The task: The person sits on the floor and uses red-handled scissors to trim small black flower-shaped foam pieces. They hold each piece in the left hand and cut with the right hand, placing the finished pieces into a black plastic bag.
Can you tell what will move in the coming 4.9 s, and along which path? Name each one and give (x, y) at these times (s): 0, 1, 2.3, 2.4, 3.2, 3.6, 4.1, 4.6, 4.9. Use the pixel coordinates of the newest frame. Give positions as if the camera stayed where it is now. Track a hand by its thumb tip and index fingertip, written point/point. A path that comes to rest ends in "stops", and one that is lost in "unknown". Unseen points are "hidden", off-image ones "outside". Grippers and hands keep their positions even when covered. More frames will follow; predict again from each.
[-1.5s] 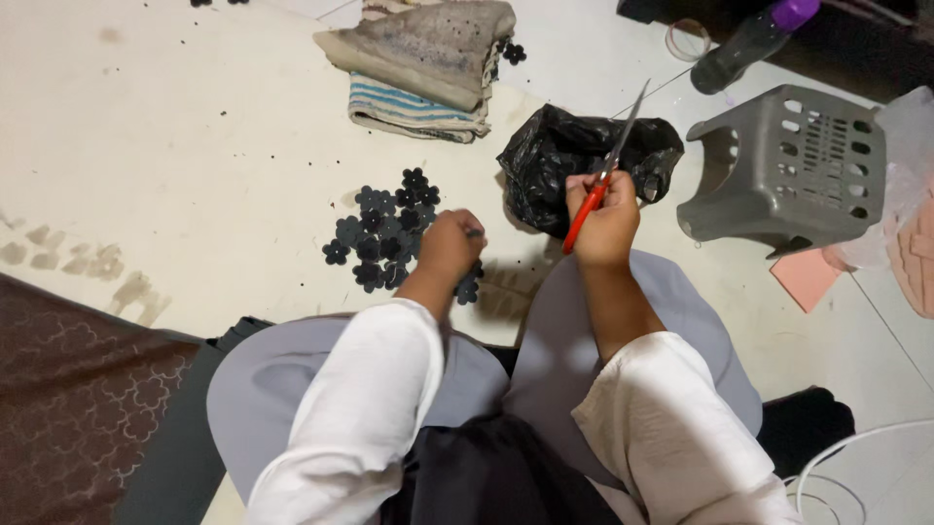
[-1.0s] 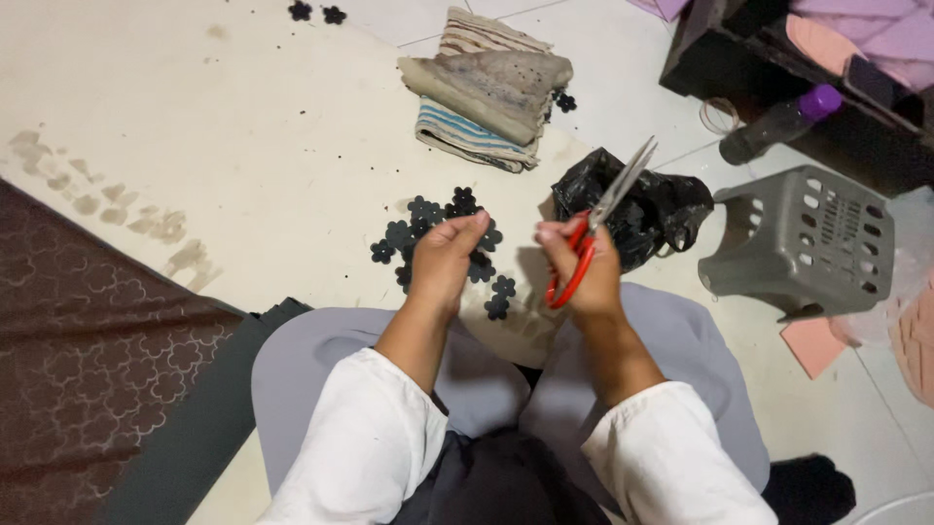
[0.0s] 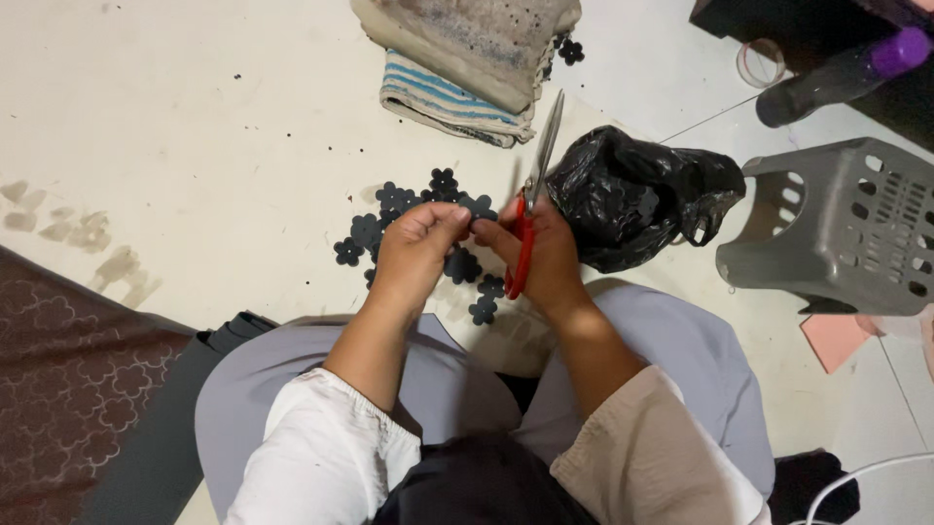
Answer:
red-handled scissors: (530, 201) (530, 209) (678, 175) (654, 175) (721, 184) (565, 242) (552, 211) (541, 208) (531, 222)
black foam flower piece: (476, 211) (462, 221) (635, 193) (622, 196) hidden hidden hidden hidden hidden
black foam flower piece: hidden hidden hidden hidden hidden (423, 218) (482, 231) (489, 234) (508, 228)
left hand: (460, 213)/(467, 217) (461, 234)/(456, 212) (399, 230)/(319, 227) (417, 239)/(342, 223) (418, 238)/(406, 207) (405, 202)/(403, 205) (463, 228)/(471, 221) (478, 228)/(477, 229) (477, 229)/(479, 232)
right hand: (482, 225)/(504, 222) (481, 229)/(499, 219) (648, 185)/(668, 180) (631, 187)/(655, 173) (672, 180)/(695, 183) (523, 262)/(543, 251) (505, 237)/(522, 228) (489, 238)/(516, 233) (511, 240)/(530, 232)

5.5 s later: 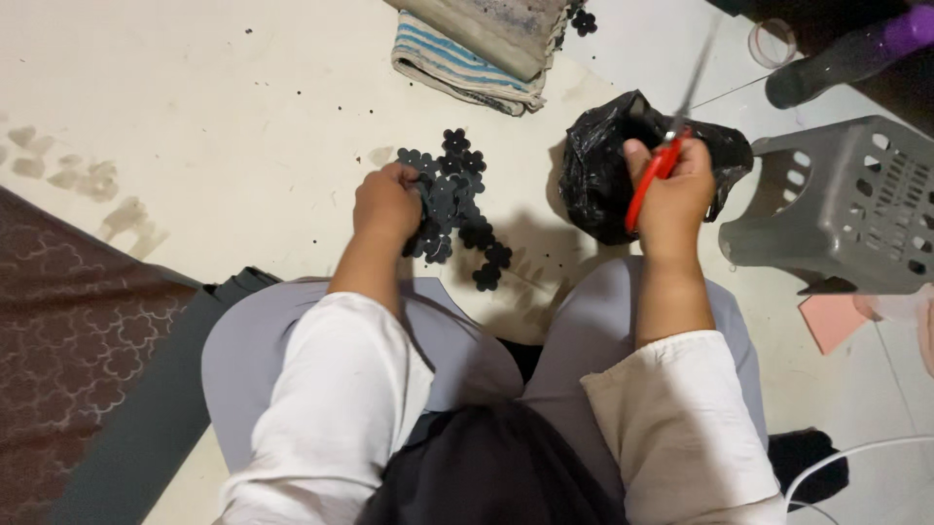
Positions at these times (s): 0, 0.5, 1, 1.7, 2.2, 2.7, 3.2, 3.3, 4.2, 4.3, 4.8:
red-handled scissors: (673, 139) (626, 139) (529, 176) (548, 157) (537, 161) (542, 158) (551, 158) (550, 157) (553, 155) (551, 155) (540, 158)
black foam flower piece: hidden (426, 181) (467, 199) (477, 187) (467, 191) (474, 187) (474, 179) (475, 179) (482, 183) (479, 186) (473, 185)
left hand: (411, 192)/(410, 175) (425, 170)/(419, 171) (455, 183)/(478, 187) (463, 183)/(475, 188) (444, 163)/(463, 187) (456, 171)/(464, 194) (481, 208)/(483, 200) (480, 202)/(478, 199) (477, 198)/(473, 180) (473, 201)/(469, 184) (460, 184)/(461, 168)
right hand: (631, 146)/(657, 152) (592, 154)/(616, 155) (485, 206)/(510, 192) (504, 188)/(517, 180) (490, 194)/(510, 185) (499, 190)/(515, 179) (499, 186)/(518, 181) (499, 187)/(520, 182) (499, 177)/(518, 174) (499, 176)/(516, 178) (488, 193)/(508, 184)

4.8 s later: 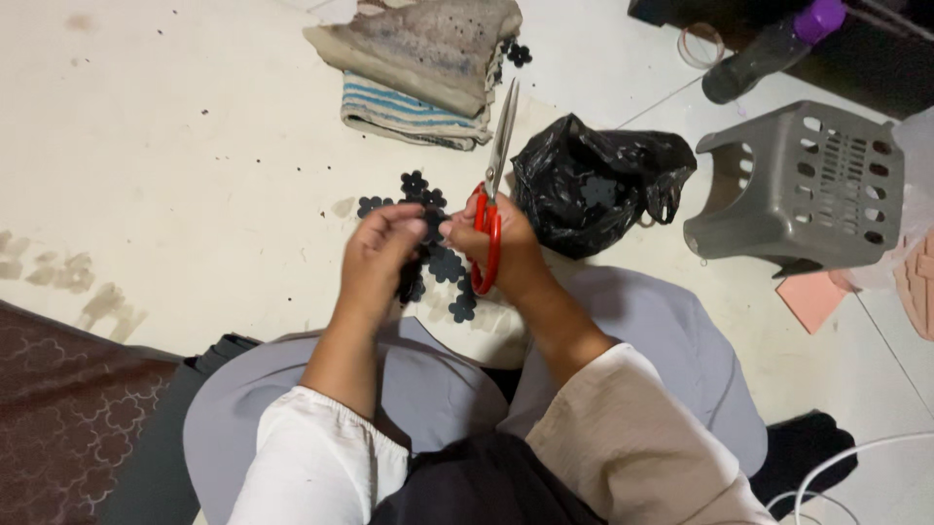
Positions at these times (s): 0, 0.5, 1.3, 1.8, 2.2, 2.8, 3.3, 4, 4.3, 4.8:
red-handled scissors: (492, 190) (521, 186) (646, 128) (559, 176) (503, 218) (515, 200) (509, 199) (504, 194) (503, 194) (476, 214)
black foam flower piece: (432, 225) (490, 203) hidden hidden hidden hidden hidden hidden hidden hidden
black foam flower piece: hidden hidden hidden (383, 216) (434, 240) (436, 245) (431, 243) stops
left hand: (419, 226)/(418, 211) (388, 214)/(400, 235) (384, 241)/(370, 224) (373, 214)/(372, 213) (414, 249)/(416, 237) (444, 252)/(439, 238) (415, 225)/(430, 238) (429, 250)/(422, 224) (404, 218)/(407, 228) (442, 243)/(440, 251)
right hand: (447, 230)/(466, 218) (509, 208)/(519, 190) (612, 134)/(638, 126) (529, 194)/(547, 174) (474, 225)/(471, 232) (456, 238)/(482, 218) (449, 237)/(478, 220) (456, 234)/(474, 217) (455, 234)/(479, 220) (443, 240)/(459, 222)

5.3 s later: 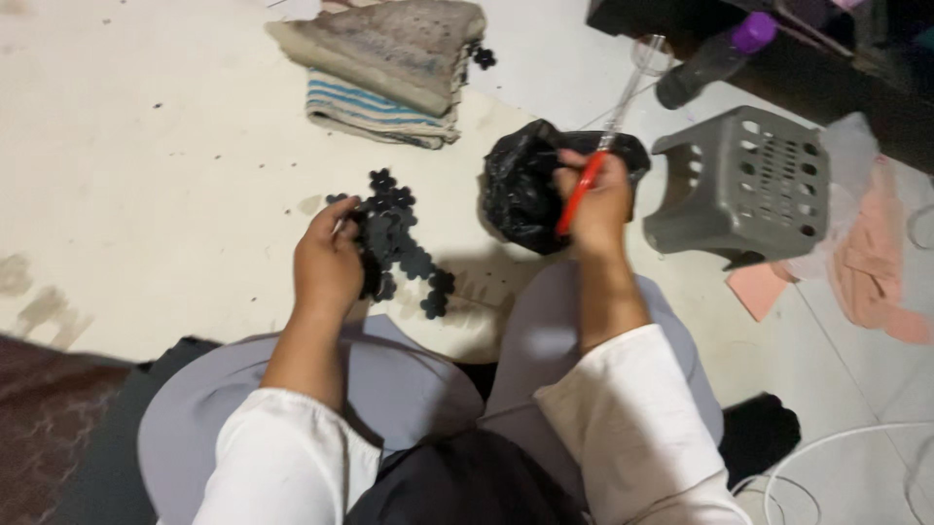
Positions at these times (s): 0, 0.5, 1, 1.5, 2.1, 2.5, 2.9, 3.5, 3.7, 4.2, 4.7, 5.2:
red-handled scissors: (600, 152) (566, 152) (491, 180) (485, 182) (456, 191) stops
black foam flower piece: hidden hidden (389, 224) (421, 227) (412, 220) (411, 218) (412, 222) (409, 221) (412, 222) (410, 219) (404, 226) (413, 221)
left hand: (346, 234)/(357, 202) (392, 253)/(365, 215) (384, 228)/(374, 228) (394, 231)/(395, 216) (400, 219)/(403, 217) (400, 220)/(401, 216) (403, 217)/(409, 221) (400, 225)/(405, 217) (398, 209)/(393, 219) (406, 222)/(397, 228) (394, 216)/(407, 223) (398, 208)/(407, 227)
right hand: (560, 164)/(577, 151) (524, 169)/(542, 170) (461, 204)/(475, 196) (444, 222)/(457, 209) (418, 238)/(438, 218) (421, 228)/(443, 207) (424, 222)/(442, 210) (421, 224)/(440, 214) (422, 223)/(439, 211) (422, 221)/(442, 212) (423, 225)/(438, 212) (425, 229)/(442, 213)

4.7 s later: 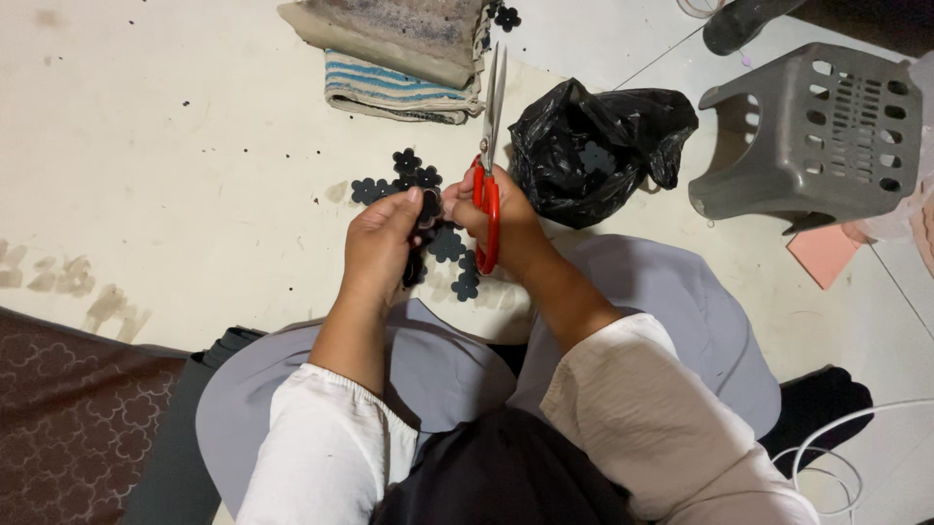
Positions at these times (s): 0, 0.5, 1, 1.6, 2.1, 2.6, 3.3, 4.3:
black foam flower piece: (429, 206) (438, 200) (437, 195) (428, 187) (432, 201) (431, 202) (437, 201) (440, 203)
left hand: (418, 196)/(432, 203) (422, 188)/(432, 207) (436, 204)/(438, 214) (420, 195)/(431, 191) (438, 210)/(441, 197) (434, 211)/(440, 206) (432, 203)/(440, 207) (449, 216)/(454, 214)

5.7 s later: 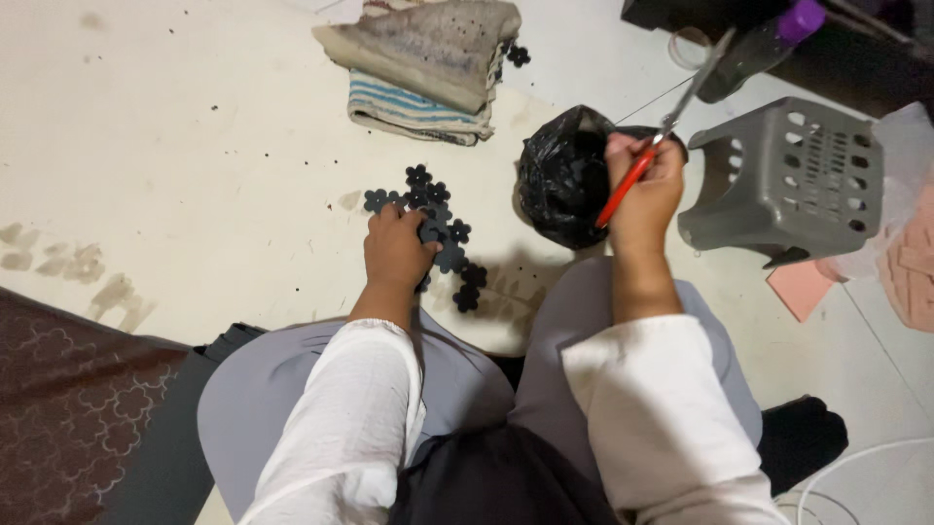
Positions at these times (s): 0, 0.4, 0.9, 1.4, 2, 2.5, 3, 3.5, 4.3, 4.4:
red-handled scissors: (654, 144) (545, 190) (489, 196) (484, 191) (485, 189) (484, 188) (473, 201) (482, 188) (491, 184) (494, 185)
black foam flower piece: hidden (413, 210) (429, 218) (440, 212) (440, 226) (434, 222) (426, 225) (435, 220) stops
left hand: (439, 247)/(425, 217) (407, 205)/(407, 195) (416, 218)/(417, 206) (426, 211)/(427, 197) (429, 233)/(438, 204) (423, 224)/(430, 221) (417, 210)/(428, 223) (426, 215)/(432, 227) (425, 214)/(440, 222) (429, 215)/(440, 221)
right hand: (617, 144)/(636, 146) (509, 222)/(521, 214) (455, 225)/(470, 211) (443, 226)/(466, 226) (453, 219)/(468, 218) (449, 219)/(464, 210) (439, 225)/(456, 215) (449, 219)/(465, 213) (453, 216)/(470, 207) (454, 214)/(472, 204)

